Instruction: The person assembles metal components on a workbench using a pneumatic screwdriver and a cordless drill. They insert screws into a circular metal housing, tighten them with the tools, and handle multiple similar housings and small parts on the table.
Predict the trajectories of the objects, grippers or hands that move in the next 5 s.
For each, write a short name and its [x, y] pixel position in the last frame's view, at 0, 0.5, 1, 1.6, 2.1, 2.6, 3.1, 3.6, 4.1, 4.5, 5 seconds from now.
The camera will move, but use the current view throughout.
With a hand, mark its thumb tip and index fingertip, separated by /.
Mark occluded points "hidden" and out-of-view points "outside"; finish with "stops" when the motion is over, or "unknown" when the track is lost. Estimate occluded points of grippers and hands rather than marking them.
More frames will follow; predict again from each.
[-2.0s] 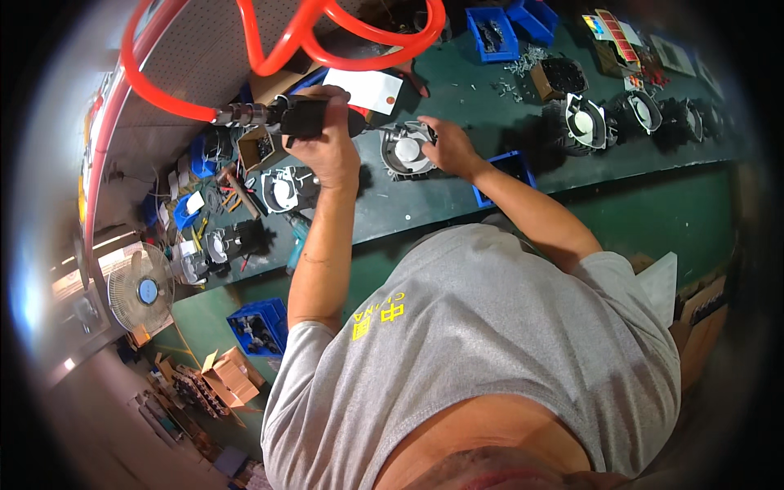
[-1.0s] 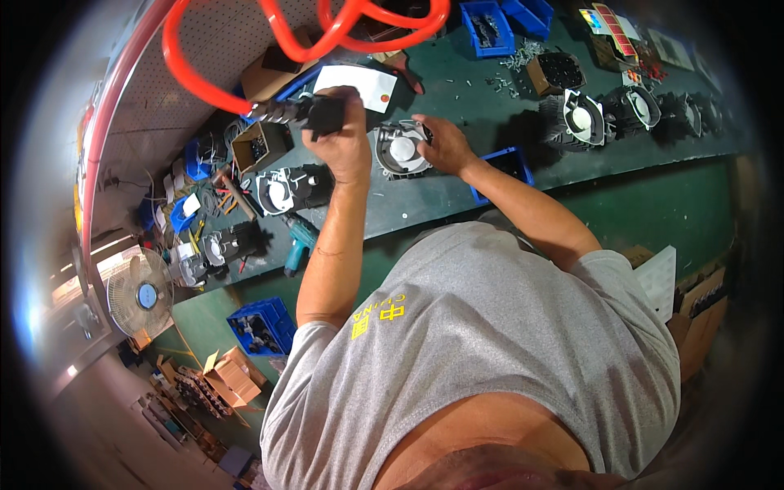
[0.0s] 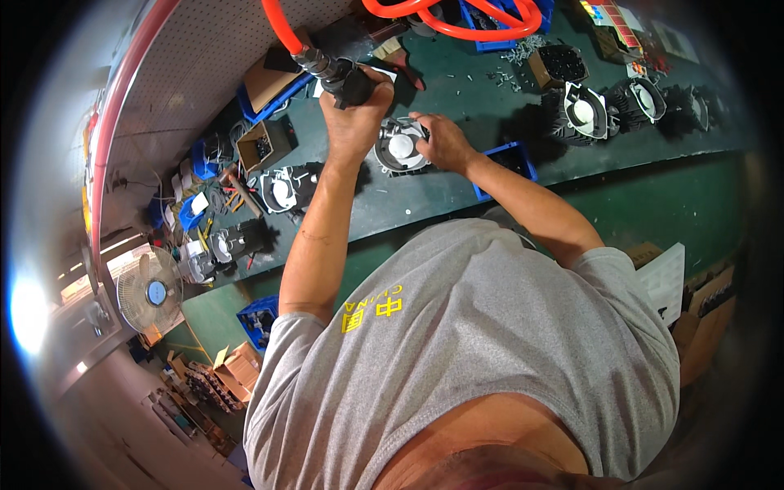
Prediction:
black pneumatic screwdriver with red coiled hose: [348, 82] [343, 83] [312, 152] [301, 169] [317, 141] [310, 132] [317, 164] [342, 177] [382, 144] [371, 148] [335, 199]
left hand: [386, 82]/[383, 83] [378, 85]/[379, 74] [346, 133]/[341, 126] [332, 144]/[318, 137] [351, 132]/[344, 131] [349, 121]/[343, 111] [343, 138]/[334, 135] [369, 147]/[358, 145] [417, 138]/[408, 123] [407, 135]/[397, 125] [360, 168]/[345, 165]

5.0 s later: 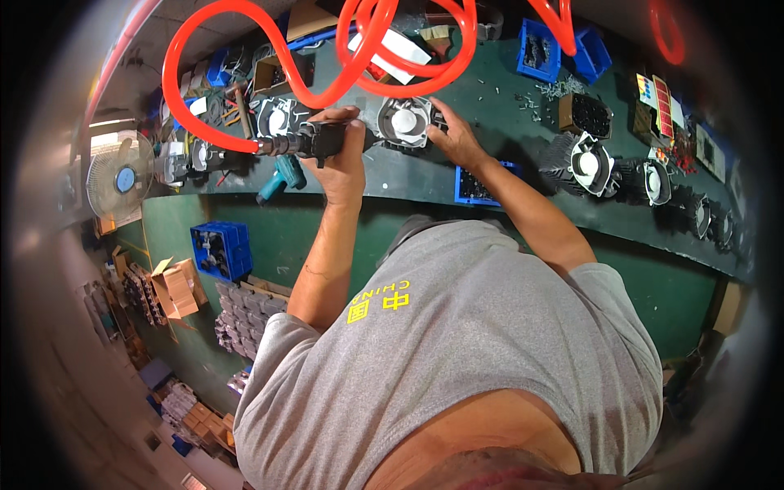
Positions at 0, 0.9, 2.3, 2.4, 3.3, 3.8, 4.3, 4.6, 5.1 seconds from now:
black pneumatic screwdriver with red coiled hose: [322, 141] [335, 129] [364, 73] [394, 70] [583, 110] [636, 112] [635, 110] [640, 112] [633, 110]
left hand: [357, 122]/[344, 114] [375, 122]/[366, 105] [409, 70]/[405, 57] [438, 67]/[431, 54] [609, 111]/[601, 92] [651, 138]/[652, 129] [647, 134]/[649, 132] [651, 137]/[652, 137] [650, 129]/[654, 117]
right hand: [429, 129]/[433, 100] [429, 129]/[433, 101] [491, 143]/[496, 128] [542, 160]/[546, 149] [586, 176]/[603, 154] [585, 176]/[601, 154] unknown

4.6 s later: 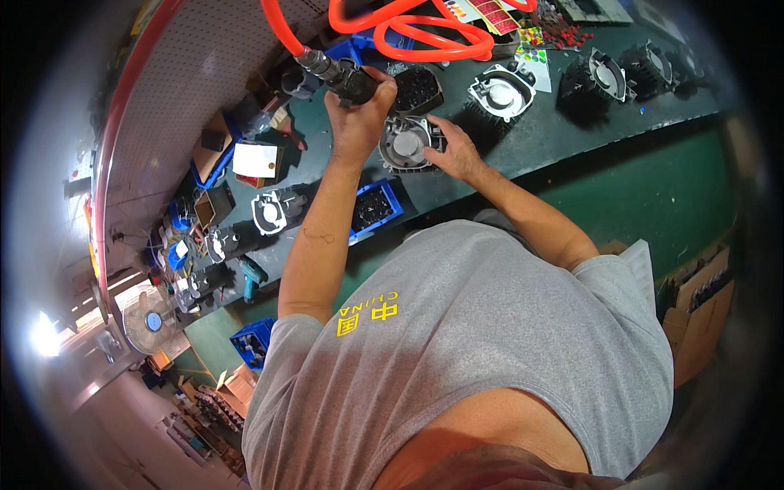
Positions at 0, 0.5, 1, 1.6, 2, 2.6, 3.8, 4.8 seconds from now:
black pneumatic screwdriver with red coiled hose: [350, 82] [308, 110] [312, 176] [325, 171] [340, 171] [304, 167] [316, 127] [326, 153]
left hand: [392, 83]/[389, 82] [354, 92]/[341, 82] [341, 153]/[331, 146] [363, 154]/[352, 141] [384, 155]/[372, 145] [345, 141]/[329, 132] [356, 118]/[347, 110] [364, 133]/[339, 123]
right hand: [426, 152]/[431, 117] [427, 150]/[432, 116] [427, 150]/[432, 116] [427, 150]/[433, 116] [424, 151]/[429, 119] [426, 148]/[432, 115] [427, 148]/[432, 117] [434, 137]/[432, 118]

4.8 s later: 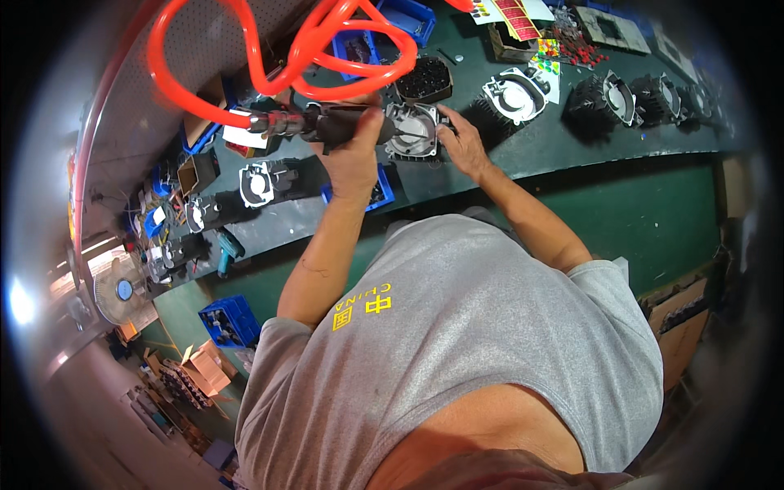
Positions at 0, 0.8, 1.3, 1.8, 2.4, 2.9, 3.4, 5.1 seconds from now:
black pneumatic screwdriver with red coiled hose: [336, 125] [403, 114] [405, 126] [402, 118] [340, 115] [435, 83] [459, 92] [494, 73]
left hand: [379, 111]/[355, 96] [440, 124]/[435, 100] [442, 124]/[430, 107] [441, 120]/[437, 108] [389, 98]/[373, 82] [474, 62]/[456, 52] [490, 70]/[472, 60] [530, 64]/[518, 52]
right hand: [439, 128]/[440, 109] [438, 128]/[439, 108] [434, 129]/[428, 105] [434, 129]/[437, 108] [457, 127]/[461, 110] [550, 80]/[548, 65] [523, 84]/[515, 69] [523, 79]/[507, 70]

